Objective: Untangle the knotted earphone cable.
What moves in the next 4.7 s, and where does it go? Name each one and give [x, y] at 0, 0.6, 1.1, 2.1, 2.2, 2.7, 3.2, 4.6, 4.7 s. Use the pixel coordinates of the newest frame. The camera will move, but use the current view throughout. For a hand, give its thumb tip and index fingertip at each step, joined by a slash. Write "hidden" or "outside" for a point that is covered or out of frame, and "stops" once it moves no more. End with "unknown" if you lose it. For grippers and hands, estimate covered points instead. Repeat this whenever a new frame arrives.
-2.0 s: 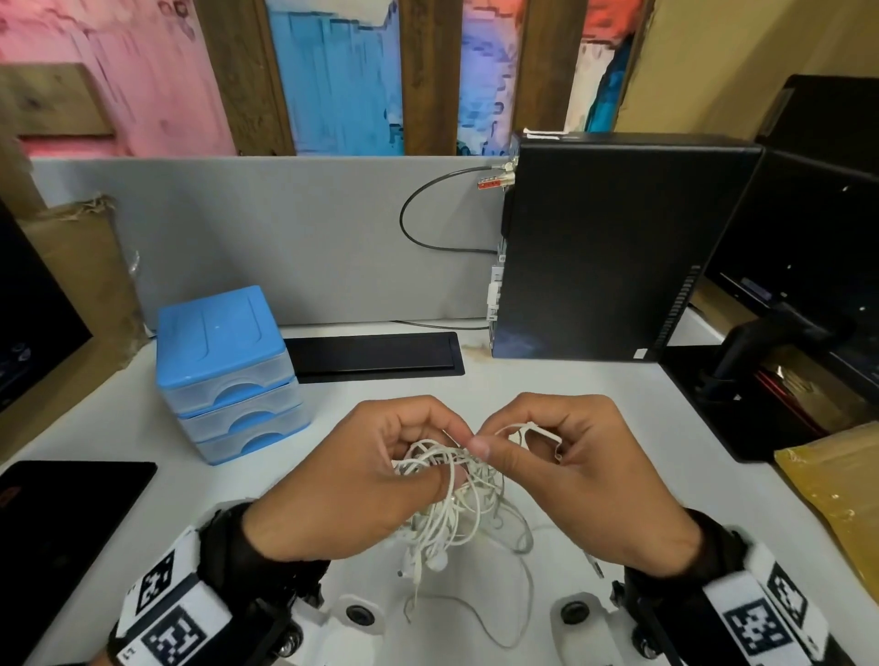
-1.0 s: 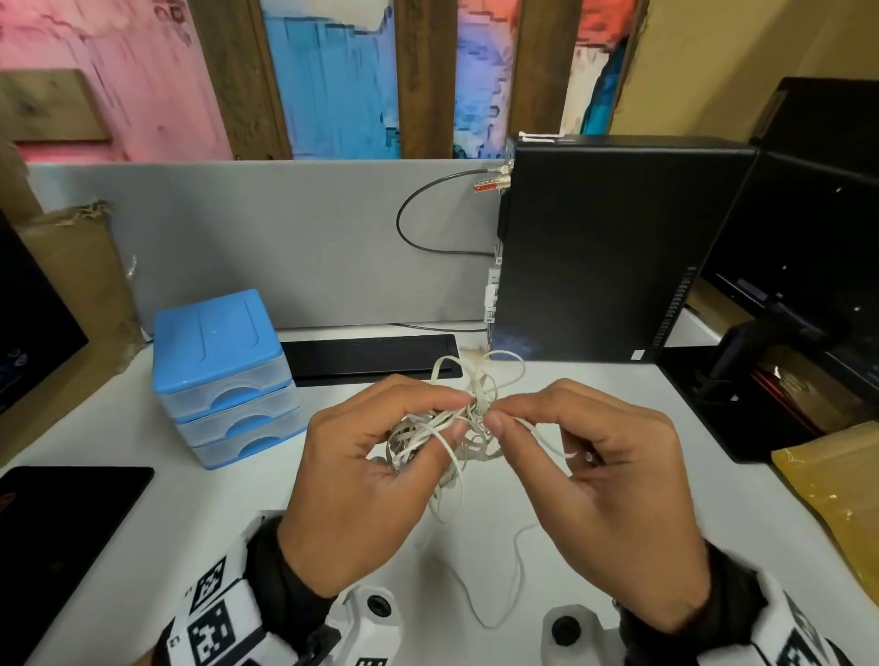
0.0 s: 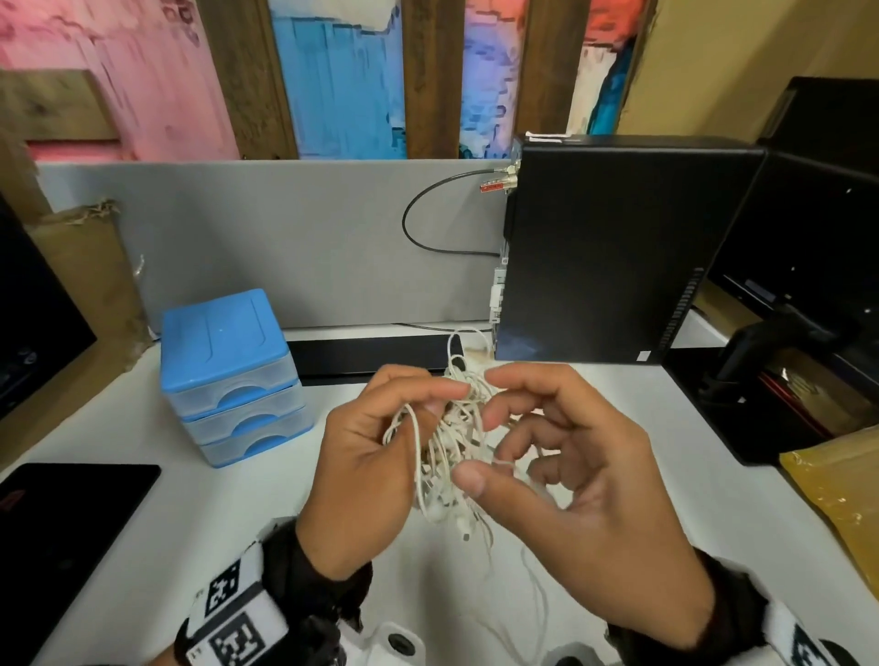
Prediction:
tangled white earphones: [456, 442] [464, 451] [466, 454] [468, 476] [469, 480] [468, 458] [468, 491] stops
left hand: [442, 404]/[469, 396] [460, 427]/[486, 439] [431, 423]/[476, 427] [440, 434]/[479, 450] [442, 437]/[484, 454] [450, 442]/[457, 390] [507, 476]/[502, 411] [467, 441]/[486, 435] [463, 438]/[485, 431]
right hand: [456, 487]/[481, 403] [499, 428]/[494, 432] [515, 422]/[508, 434] [484, 460]/[494, 467] [491, 465]/[503, 479] [510, 441]/[521, 440] [499, 451]/[506, 452] [511, 415]/[514, 431] [511, 411]/[514, 427]

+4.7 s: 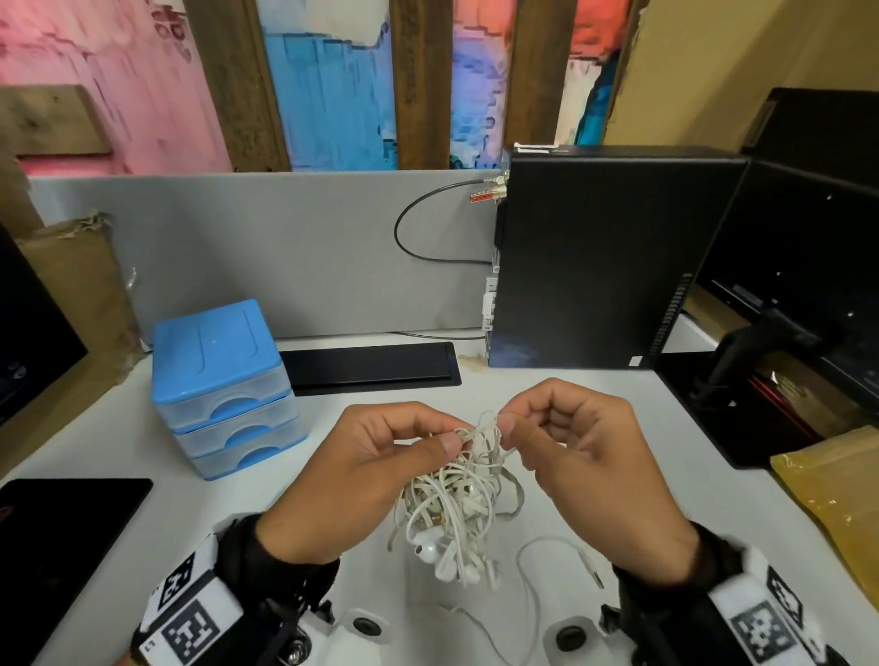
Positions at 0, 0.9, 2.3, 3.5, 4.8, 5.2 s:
tangled white earphones: [455, 500] [461, 513] [455, 506] [460, 531] [417, 473] [421, 525]
left hand: [454, 447]/[475, 440] [471, 448]/[476, 450] [467, 459]/[468, 451] [479, 468]/[489, 449] [420, 408]/[430, 390] [459, 454]/[442, 445]
right hand: [501, 420]/[504, 436] [491, 455]/[478, 440] [536, 425]/[543, 438] [491, 477]/[483, 486] [481, 439]/[495, 444] [492, 436]/[476, 431]

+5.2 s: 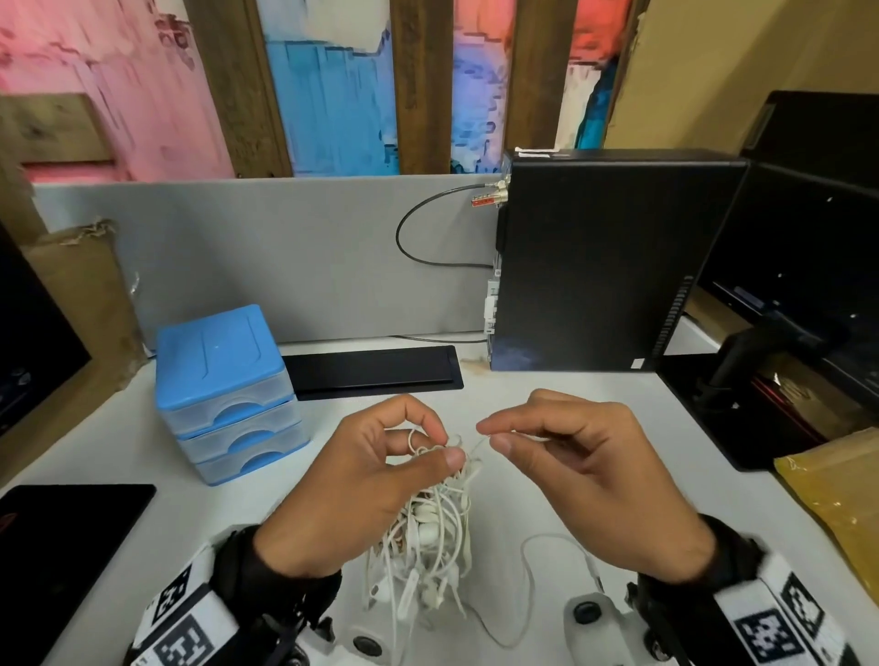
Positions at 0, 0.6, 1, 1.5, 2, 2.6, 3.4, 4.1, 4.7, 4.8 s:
tangled white earphones: [426, 530] [451, 488] [437, 451] [456, 490] [437, 517] [466, 510] [442, 514] [451, 529] [444, 470] [428, 472]
left hand: [463, 459]/[446, 450] [476, 455]/[465, 434] [423, 446]/[414, 472] [445, 497]/[437, 537] [449, 475]/[430, 468] [470, 493]/[480, 444] [472, 486]/[475, 452] [478, 488]/[472, 465] [453, 449]/[449, 419] [442, 445]/[439, 415]
right hand: [496, 441]/[480, 435] [476, 467]/[471, 475] [472, 470]/[491, 434] [483, 465]/[478, 477] [543, 379]/[547, 413] [540, 392]/[537, 411] [497, 498]/[490, 497] [480, 466]/[520, 524] [504, 424]/[504, 442] [527, 406]/[520, 412]

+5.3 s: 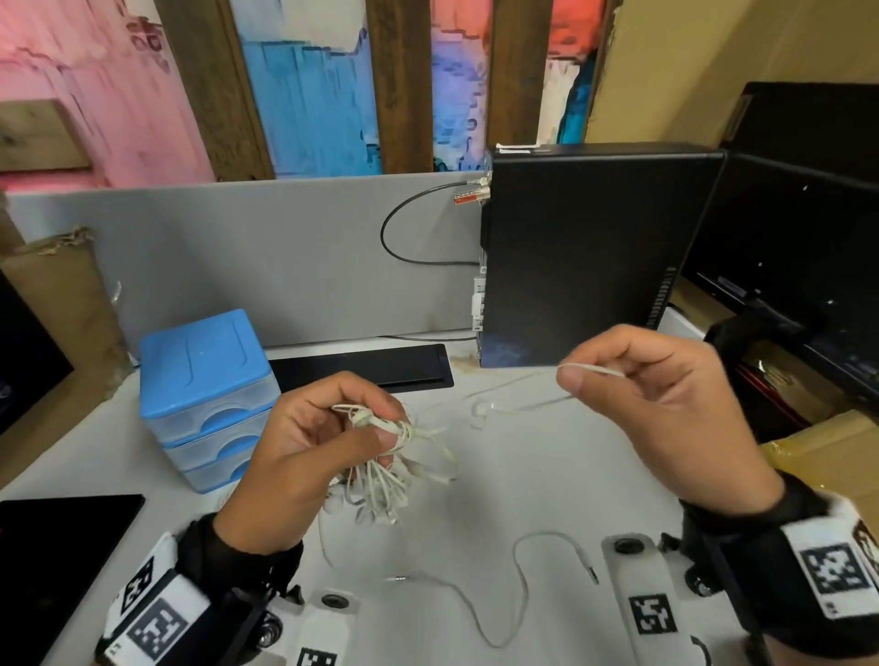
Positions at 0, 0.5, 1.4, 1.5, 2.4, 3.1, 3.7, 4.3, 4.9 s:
tangled white earphones: [380, 464] [395, 470] [419, 458] [426, 463] [440, 502] [447, 489] [460, 485] [445, 482] [454, 486]
left hand: [390, 443]/[394, 430] [431, 463]/[415, 449] [428, 471]/[435, 402] [430, 467]/[439, 405] [440, 472]/[425, 417] [450, 473]/[436, 461] [473, 492]/[470, 425] [468, 506]/[481, 430] [463, 494]/[487, 404]
right hand: [558, 370]/[567, 381] [511, 413]/[519, 430] [570, 363]/[565, 370] [519, 418]/[519, 406] [480, 459]/[465, 463] [471, 457]/[463, 467] [471, 445]/[469, 443] [472, 468]/[455, 466] [470, 462]/[452, 464]

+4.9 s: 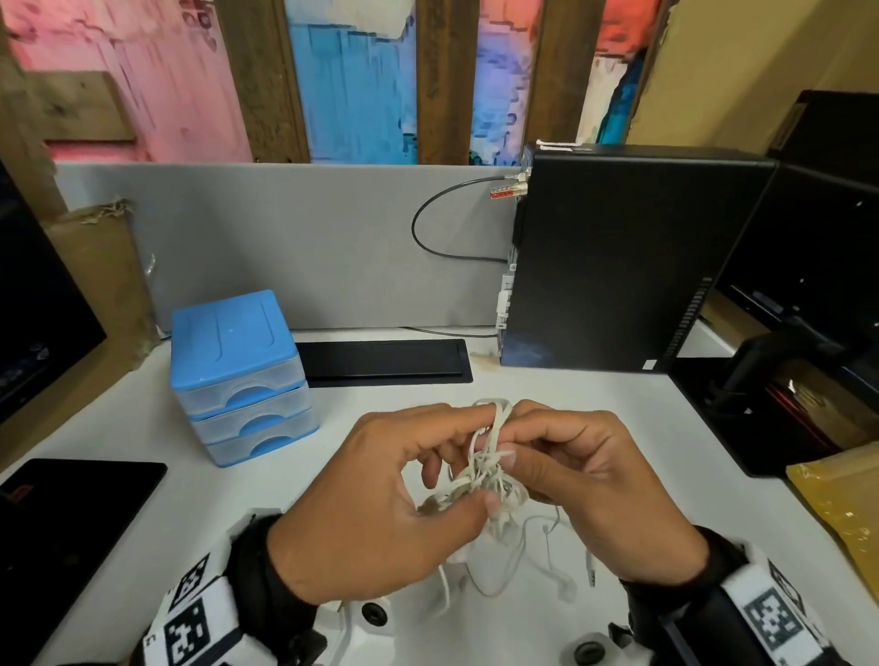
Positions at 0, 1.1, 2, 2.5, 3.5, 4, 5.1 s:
tangled white earphones: [485, 481] [465, 499] [468, 516] [456, 502] [464, 488] [453, 495] [472, 470]
left hand: [493, 489]/[524, 401] [468, 433]/[469, 424] [482, 462]/[488, 433] [476, 431]/[468, 420] [446, 408]/[461, 423] [447, 421]/[468, 416] [453, 424]/[479, 414]
right hand: [501, 458]/[483, 458] [496, 458]/[479, 423] [494, 445]/[490, 457] [471, 473]/[477, 455] [478, 454]/[496, 447] [514, 452]/[526, 441] [499, 431]/[486, 435]

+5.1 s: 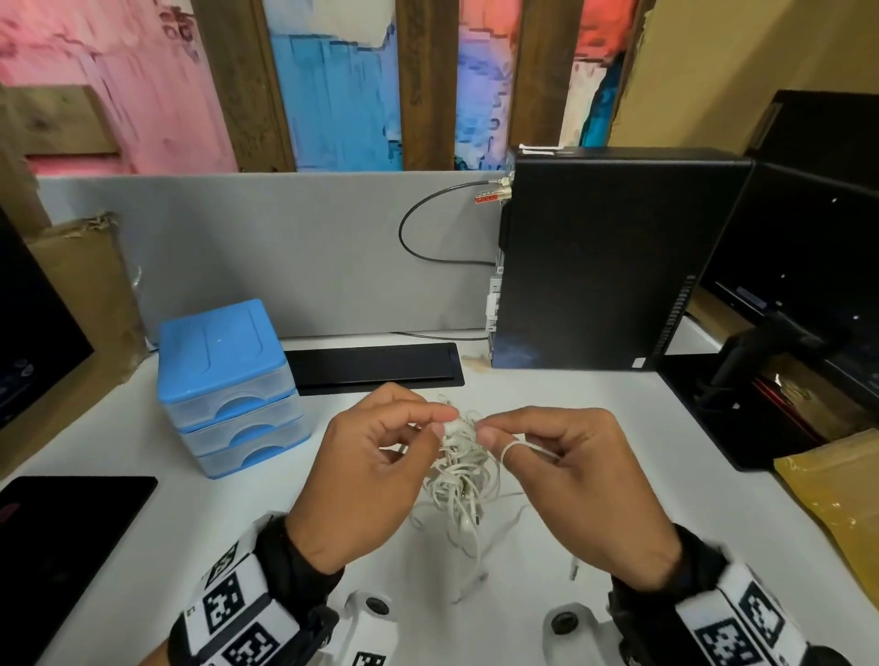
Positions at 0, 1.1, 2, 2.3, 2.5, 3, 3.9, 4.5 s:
tangled white earphones: [460, 474] [395, 384] [465, 487] [456, 492] [447, 486] [446, 485] [455, 475] [440, 489]
left hand: [441, 428]/[466, 418] [361, 352]/[375, 336] [464, 452]/[472, 435] [452, 443]/[469, 444] [446, 432]/[465, 452] [444, 418]/[468, 454] [458, 434]/[454, 419] [447, 441]/[466, 451]
right hand: [486, 434]/[473, 439] [511, 394]/[473, 427] [494, 419]/[496, 432] [498, 468]/[472, 428] [492, 447]/[485, 458] [493, 443]/[481, 448] [488, 457]/[494, 479] [516, 432]/[494, 382]

